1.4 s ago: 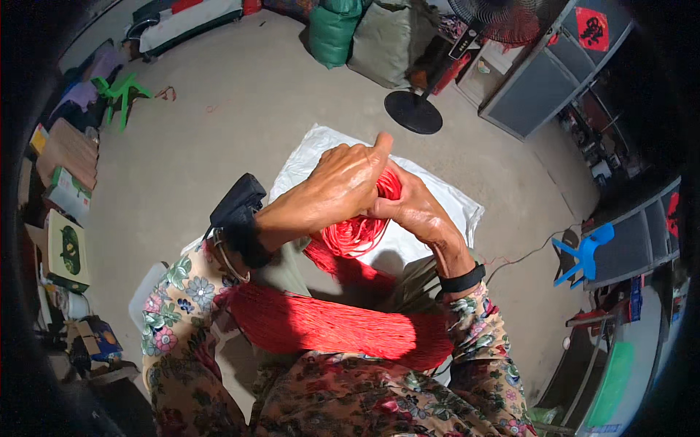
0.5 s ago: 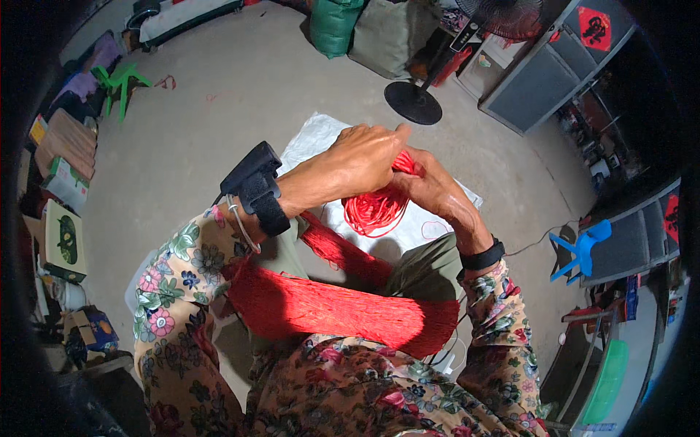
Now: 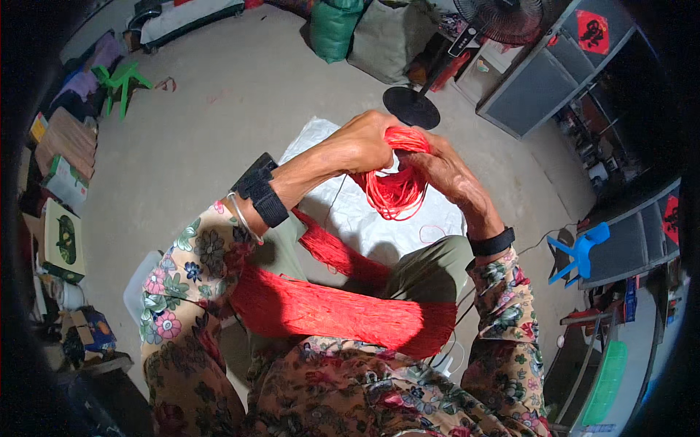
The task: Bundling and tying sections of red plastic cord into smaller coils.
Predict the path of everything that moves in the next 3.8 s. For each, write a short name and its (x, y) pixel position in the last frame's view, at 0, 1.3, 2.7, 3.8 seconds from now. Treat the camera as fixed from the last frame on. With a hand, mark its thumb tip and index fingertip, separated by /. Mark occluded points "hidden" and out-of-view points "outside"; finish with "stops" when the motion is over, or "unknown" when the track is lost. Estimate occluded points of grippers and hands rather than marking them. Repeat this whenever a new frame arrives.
small coil of red cord: (398, 175) (402, 159) (415, 154) (407, 149)
left hand: (386, 160)/(396, 143) (384, 201)/(377, 196) (351, 142)/(350, 133) (333, 177)/(340, 186)
right hand: (402, 156)/(397, 149) (420, 148)/(408, 133) (431, 145)/(416, 126) (430, 144)/(418, 126)

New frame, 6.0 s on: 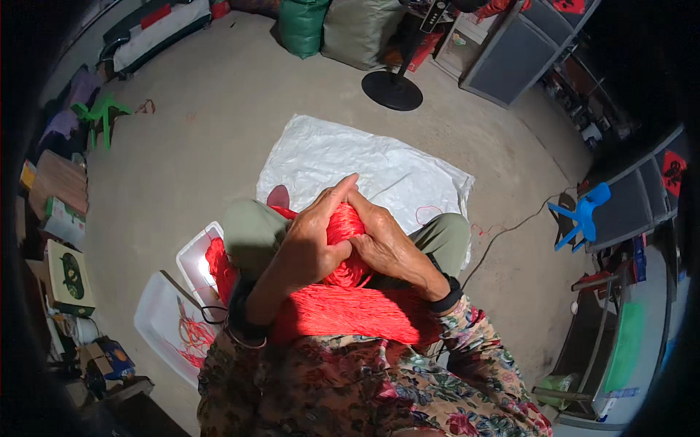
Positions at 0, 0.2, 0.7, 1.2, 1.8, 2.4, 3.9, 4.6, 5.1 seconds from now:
small coil of red cord: (346, 235) (345, 232) (361, 220) (355, 236) (357, 234) (350, 226) (347, 228) (350, 242) (349, 225)
left hand: (350, 244)/(352, 176) (352, 238)/(347, 171) (370, 231)/(384, 204) (361, 235)/(369, 223) (375, 249)/(387, 226) (356, 249)/(365, 240) (363, 258)/(358, 255) (356, 272)/(345, 253) (355, 260)/(356, 244)
right hand: (352, 234)/(337, 205) (354, 227)/(340, 204) (362, 205)/(360, 189) (363, 210)/(358, 190) (373, 222)/(345, 188) (372, 222)/(340, 193) (356, 239)/(345, 210) (368, 255)/(353, 229) (369, 225)/(362, 212)

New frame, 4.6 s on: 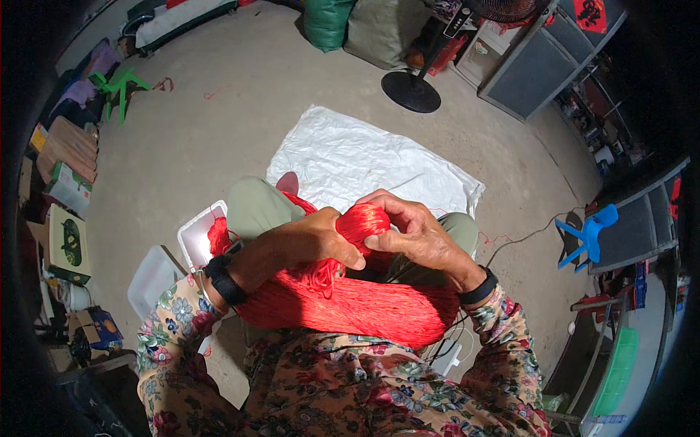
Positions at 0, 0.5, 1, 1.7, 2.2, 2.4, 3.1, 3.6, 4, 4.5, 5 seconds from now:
small coil of red cord: (352, 232) (353, 213) (340, 233) (315, 269) (318, 266) (316, 262) (305, 267) (318, 324) (303, 315) (286, 286) (254, 267)
left hand: (355, 263)/(346, 244) (355, 250)/(358, 235) (305, 240)/(318, 171) (307, 190)/(373, 216) (310, 280)/(327, 207) (325, 296)/(315, 195) (333, 296)/(324, 209) (338, 346)/(355, 312) (317, 329)/(335, 293) (311, 301)/(306, 289) (281, 287)/(275, 273)
right hand: (368, 245)/(356, 219) (372, 214)/(366, 202) (352, 236)/(355, 211) (333, 266)/(330, 236) (332, 269)/(333, 246) (333, 263)/(333, 240) (314, 275)/(306, 248) (321, 324)/(323, 295) (308, 306)/(309, 278) (276, 295)/(269, 267) (242, 284)/(232, 268)

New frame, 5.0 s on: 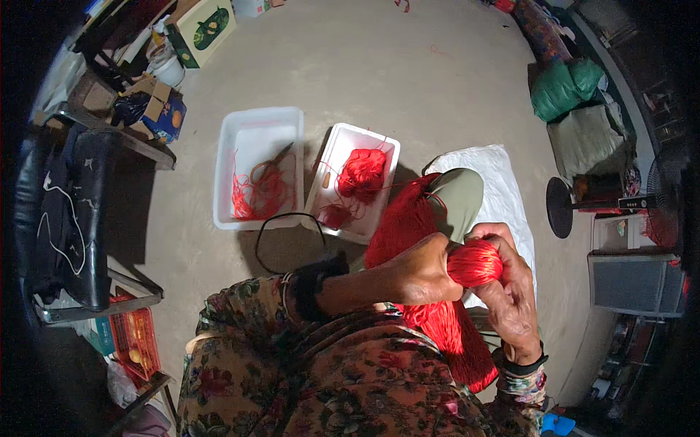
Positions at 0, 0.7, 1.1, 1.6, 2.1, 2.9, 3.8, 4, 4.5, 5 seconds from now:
small coil of red cord: (468, 268) (415, 270) (367, 276) (254, 199) (284, 196) (235, 226) (257, 193) (286, 178) (288, 182) (290, 183)
left hand: (458, 295)/(452, 276) (416, 297)/(419, 275) (374, 293)/(381, 270) (271, 200)/(266, 197) (288, 202)/(285, 200) (246, 223)/(243, 226) (260, 192)/(261, 197) (295, 192)/(289, 190) stops
right hand: (472, 282)/(470, 260) (413, 284)/(410, 260) (397, 290)/(386, 237) (460, 236)/(452, 223) (523, 205)/(515, 208) (528, 213)/(517, 213) (524, 214)/(512, 213) (522, 217)/(514, 220) stops

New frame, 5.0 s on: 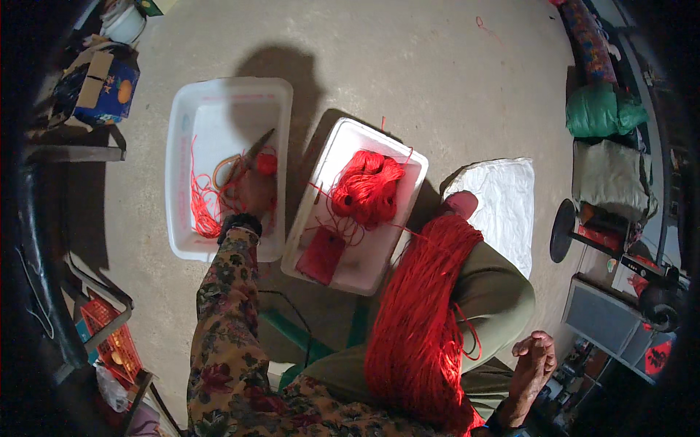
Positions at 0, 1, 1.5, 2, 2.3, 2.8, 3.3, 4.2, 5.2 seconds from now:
small coil of red cord: (266, 168) (222, 182) (212, 189) (194, 211) (163, 283) outside hidden hidden outside
single strand of red cord: hidden hidden hidden hidden (313, 270) outside (567, 413) (623, 346) (600, 430)
left hand: (266, 178)/(261, 182) (233, 194)/(229, 202) (230, 189)/(233, 191) (216, 209)/(221, 200) (208, 277)/(208, 269) outside outside (624, 401)/(628, 388) unknown
right hand: (542, 342)/(535, 335) (535, 341)/(528, 334) (535, 346)/(528, 340) (537, 363)/(530, 355) (530, 376)/(525, 370) outside (575, 387)/(574, 366) (649, 356)/(656, 341) (603, 432)/(607, 427)

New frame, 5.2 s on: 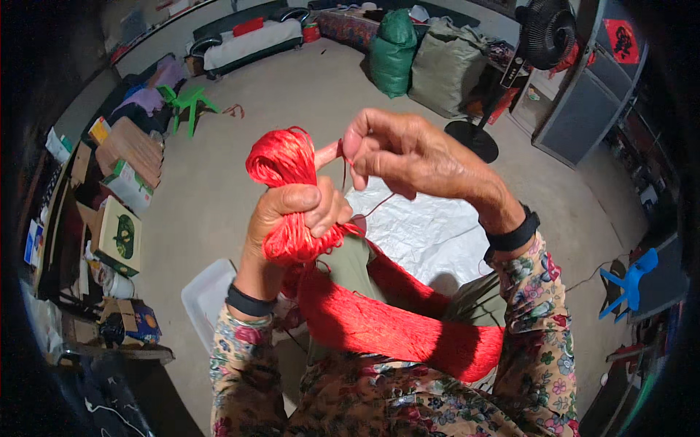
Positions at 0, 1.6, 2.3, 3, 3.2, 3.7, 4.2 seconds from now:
small coil of red cord: (289, 191) (416, 202) (428, 257) (382, 220) (385, 232) (413, 300) (398, 248)
single strand of red cord: (345, 173) (430, 247) (447, 234) (420, 253) (419, 254) (445, 280) (418, 257)
left hand: (311, 190)/(348, 148) (405, 205)/(401, 203) (421, 258)/(425, 254) (393, 234)/(392, 230) (392, 243)/(392, 238) (395, 295)/(391, 290) (409, 258)/(409, 242)
right hand: (365, 161)/(356, 158) (461, 278)/(467, 276) (440, 248)/(429, 258) (453, 291)/(450, 284) (460, 277)/(457, 272) (446, 228)/(446, 244) (436, 244)/(436, 259)

